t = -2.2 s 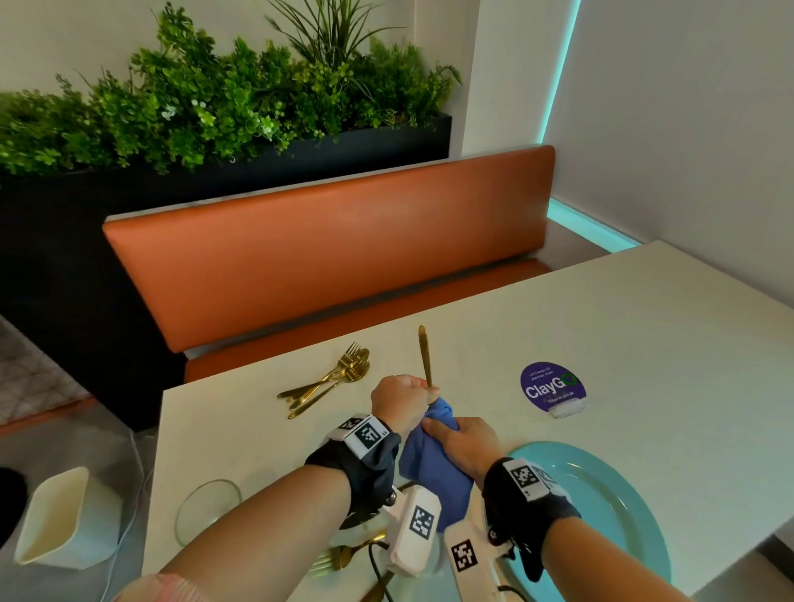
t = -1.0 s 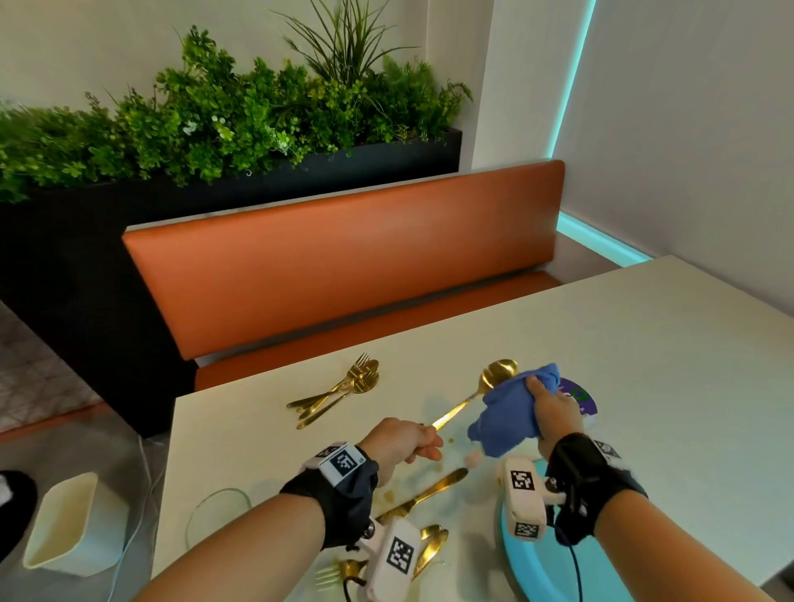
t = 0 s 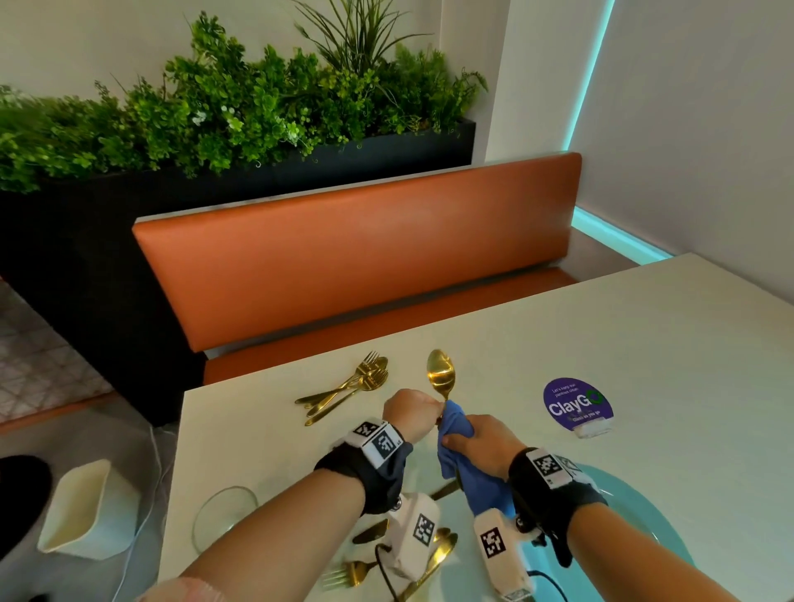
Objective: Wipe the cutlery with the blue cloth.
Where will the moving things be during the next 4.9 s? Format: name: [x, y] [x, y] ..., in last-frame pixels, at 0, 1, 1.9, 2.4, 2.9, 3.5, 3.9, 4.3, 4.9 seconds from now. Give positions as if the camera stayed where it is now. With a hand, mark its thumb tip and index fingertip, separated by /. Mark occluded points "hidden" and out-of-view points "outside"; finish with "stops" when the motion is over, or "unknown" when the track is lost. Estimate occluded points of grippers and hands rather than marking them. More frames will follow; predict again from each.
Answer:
blue cloth: [469, 462] [498, 456] [536, 501] [546, 545] [481, 539] [495, 551] [544, 481] [520, 436] [477, 435]
gold spoon: [444, 400] [350, 382] [345, 389] stops
gold fork: [378, 562] [378, 562] [378, 562] [422, 537] [462, 479] [447, 436] [463, 444] [434, 391] [477, 398]
left hand: [444, 402]/[442, 417] [350, 383]/[338, 384] [412, 516]/[406, 495] [400, 533]/[395, 523] [459, 468]/[461, 465] [452, 427]/[446, 428] [425, 415]/[426, 407] [411, 419]/[417, 429] [472, 470]/[467, 469]
right hand: [447, 435]/[451, 446] [474, 437]/[481, 447] [510, 468]/[516, 486] [515, 497]/[527, 523] [453, 500]/[460, 516] [468, 514]/[477, 523] [520, 478]/[529, 482] [512, 392]/[510, 411] [458, 404]/[462, 419]

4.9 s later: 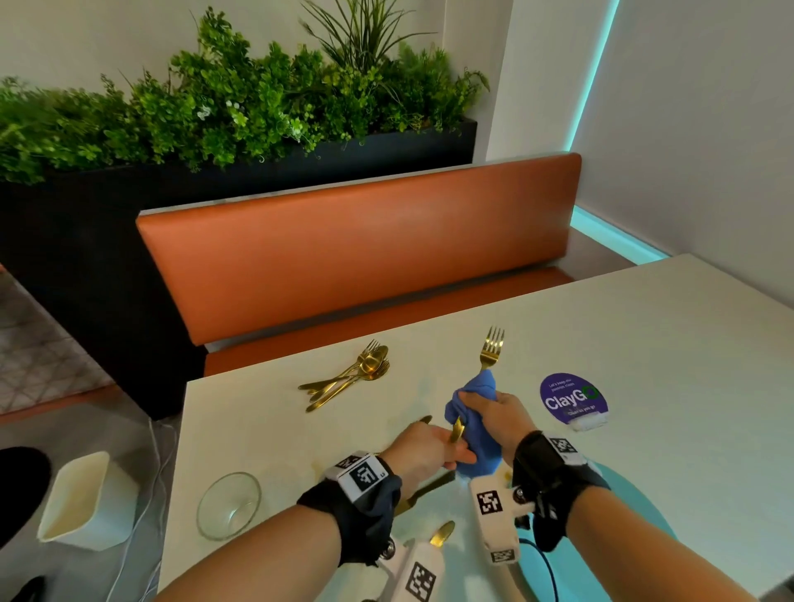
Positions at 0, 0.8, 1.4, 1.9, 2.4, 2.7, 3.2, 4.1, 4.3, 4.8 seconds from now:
blue cloth: [475, 425] [445, 450] [491, 443] [518, 459] [555, 534] [557, 533] [490, 496] [534, 465] [547, 451] [547, 384]
gold fork: [475, 387] [424, 395] [349, 366] [349, 380] stops
gold knife: [419, 494] [419, 494] [419, 494] [419, 494] [419, 494] [435, 486] [454, 443] [451, 415] [454, 419] [461, 381]
left hand: [470, 458]/[465, 456] [421, 393]/[419, 392] [344, 376]/[339, 380] [419, 451]/[410, 436] [427, 475]/[423, 461] [432, 495]/[424, 496] [458, 432]/[456, 432] [422, 394]/[392, 368] [406, 407]/[411, 402] [422, 417]/[423, 424]
right hand: [457, 395]/[461, 409] [416, 428]/[422, 437] [460, 423]/[472, 429] [490, 424]/[501, 442] [526, 491]/[533, 506] [528, 490]/[541, 509] [468, 451]/[477, 475] [500, 448]/[511, 454] [512, 435]/[524, 441] [546, 338]/[544, 360]

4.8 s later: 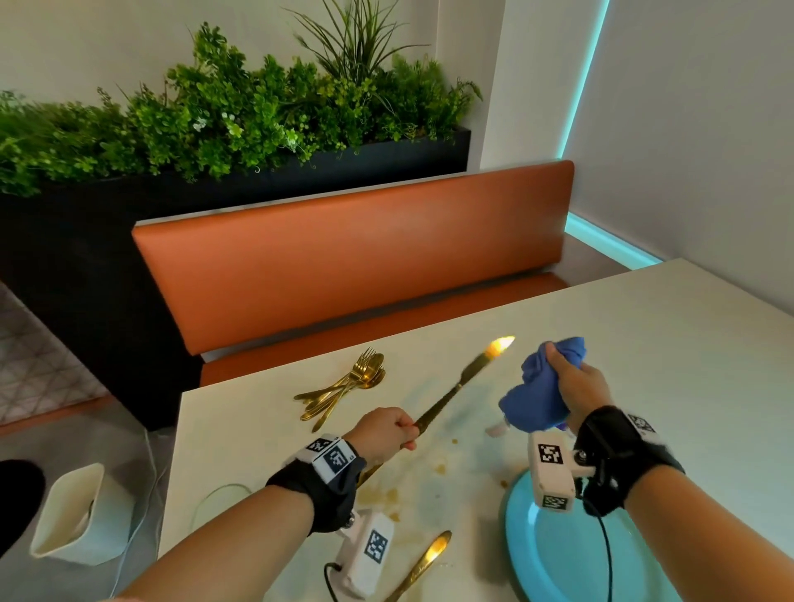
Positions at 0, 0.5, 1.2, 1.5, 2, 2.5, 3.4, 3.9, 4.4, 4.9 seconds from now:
blue cloth: [541, 391] [466, 444] [447, 459] [449, 480] [512, 452] [529, 475] [550, 541] [482, 476] [501, 501] [539, 414]
gold knife: [455, 389] [472, 382] [431, 399] [391, 361] [384, 390] stops
gold knife: [370, 472] [370, 472] [370, 472] [370, 472] [370, 472] [370, 472] [398, 462] [462, 440] [428, 412] [463, 414]
left hand: [417, 425]/[418, 433] [447, 436]/[453, 444] [432, 397]/[431, 397] [396, 360]/[392, 364] [382, 387]/[372, 390] [386, 418]/[382, 415] [395, 472]/[387, 471] [457, 434]/[466, 428] [431, 392]/[417, 383] [415, 437]/[420, 451]
right hand: [539, 345]/[537, 367] [448, 407]/[452, 423] [418, 430]/[423, 445] [418, 456]/[431, 462] [487, 425]/[500, 437] [506, 441]/[516, 457] [517, 494]/[530, 521] [449, 435]/[461, 458] [464, 475]/[475, 481] [521, 375]/[525, 390]

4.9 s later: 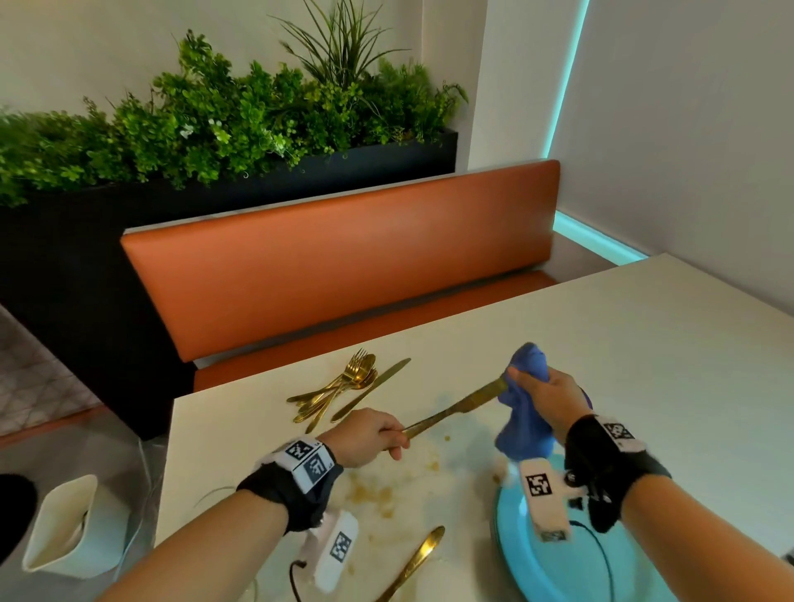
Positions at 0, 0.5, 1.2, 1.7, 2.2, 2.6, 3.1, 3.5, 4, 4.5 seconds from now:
blue cloth: [526, 407] [470, 412] [460, 486] [436, 485] [492, 459] [507, 460] [540, 522] [545, 531] [543, 563] [478, 541]
gold knife: [452, 410] [461, 395] [439, 419] [400, 389] [379, 387] stops
gold knife: [402, 577] [402, 577] [402, 577] [402, 577] [402, 577] [402, 577] [402, 577] [402, 577] [431, 565] [462, 493]
left hand: [405, 433]/[411, 448] [448, 434]/[456, 453] [418, 423]/[417, 430] [407, 394]/[400, 400] [378, 389]/[367, 392] [385, 409]/[381, 403] [419, 551]/[392, 543] [406, 577]/[387, 581] [425, 565]/[417, 559] [456, 466]/[460, 458]
right hand: [508, 370]/[511, 384] [459, 374]/[459, 386] [431, 449]/[432, 464] [404, 465]/[414, 472] [462, 440]/[472, 447] [477, 432]/[493, 440] [505, 484]/[521, 496] [505, 491]/[527, 507] [503, 510]/[531, 548] [440, 493]/[466, 519]

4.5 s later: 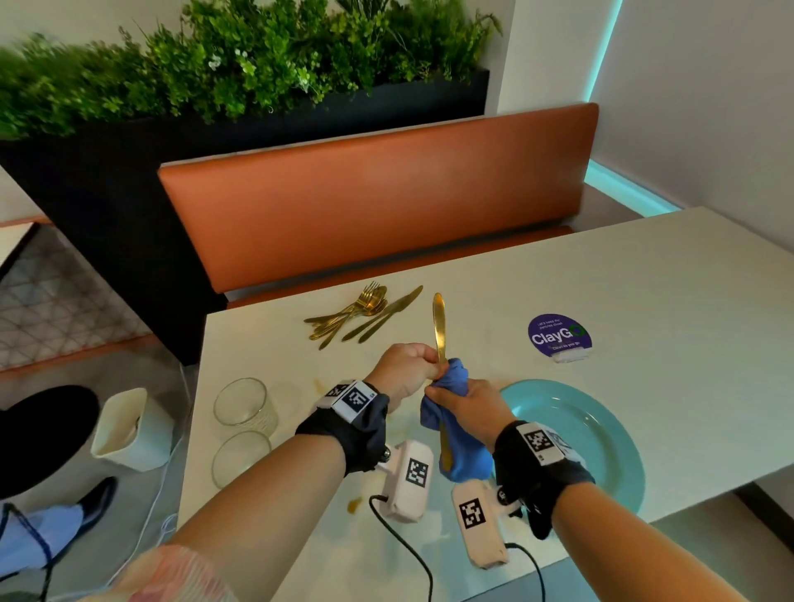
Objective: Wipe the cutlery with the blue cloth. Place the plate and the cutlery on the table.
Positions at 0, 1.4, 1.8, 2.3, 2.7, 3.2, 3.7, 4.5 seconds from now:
blue cloth: [457, 425] [460, 325] [426, 313] [428, 327] [416, 353] [443, 327] [455, 314] [364, 262]
gold knife: [442, 376] [402, 292] [439, 285] [425, 288] [407, 312] [389, 309] [394, 313] [380, 316]
left hand: [445, 368]/[448, 361] [377, 325]/[381, 331] [423, 342]/[423, 345] [428, 347]/[427, 352] [419, 310]/[412, 314] [394, 316]/[381, 318] [395, 323]/[381, 319] [376, 268]/[364, 260]
right hand: [428, 387]/[448, 406] [472, 283]/[471, 308] [427, 287]/[428, 301] [418, 313]/[430, 330] [403, 337]/[409, 349] [430, 319]/[443, 332] [441, 302]/[454, 318] [382, 255]/[380, 235]

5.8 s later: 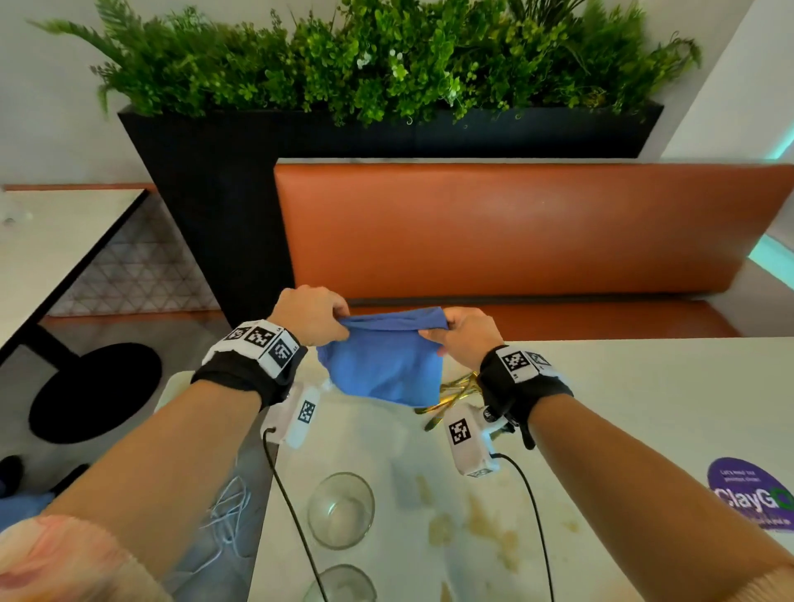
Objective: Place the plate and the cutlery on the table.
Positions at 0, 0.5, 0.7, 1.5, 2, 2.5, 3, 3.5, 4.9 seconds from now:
blue cloth: [385, 356] [336, 420] [340, 410] [362, 436] [362, 436] [362, 436] [362, 436] [362, 436] hidden
left hand: [341, 330]/[348, 324] [282, 423]/[284, 426] [296, 389]/[304, 380] [321, 414]/[331, 399] [527, 371]/[521, 359] outside outside [754, 544]/[747, 576] outside/[768, 444]
right hand: [421, 327]/[420, 326] [381, 436]/[396, 450] [386, 399]/[390, 402] [404, 425]/[394, 405] [566, 418]/[558, 401] outside outside outside outside

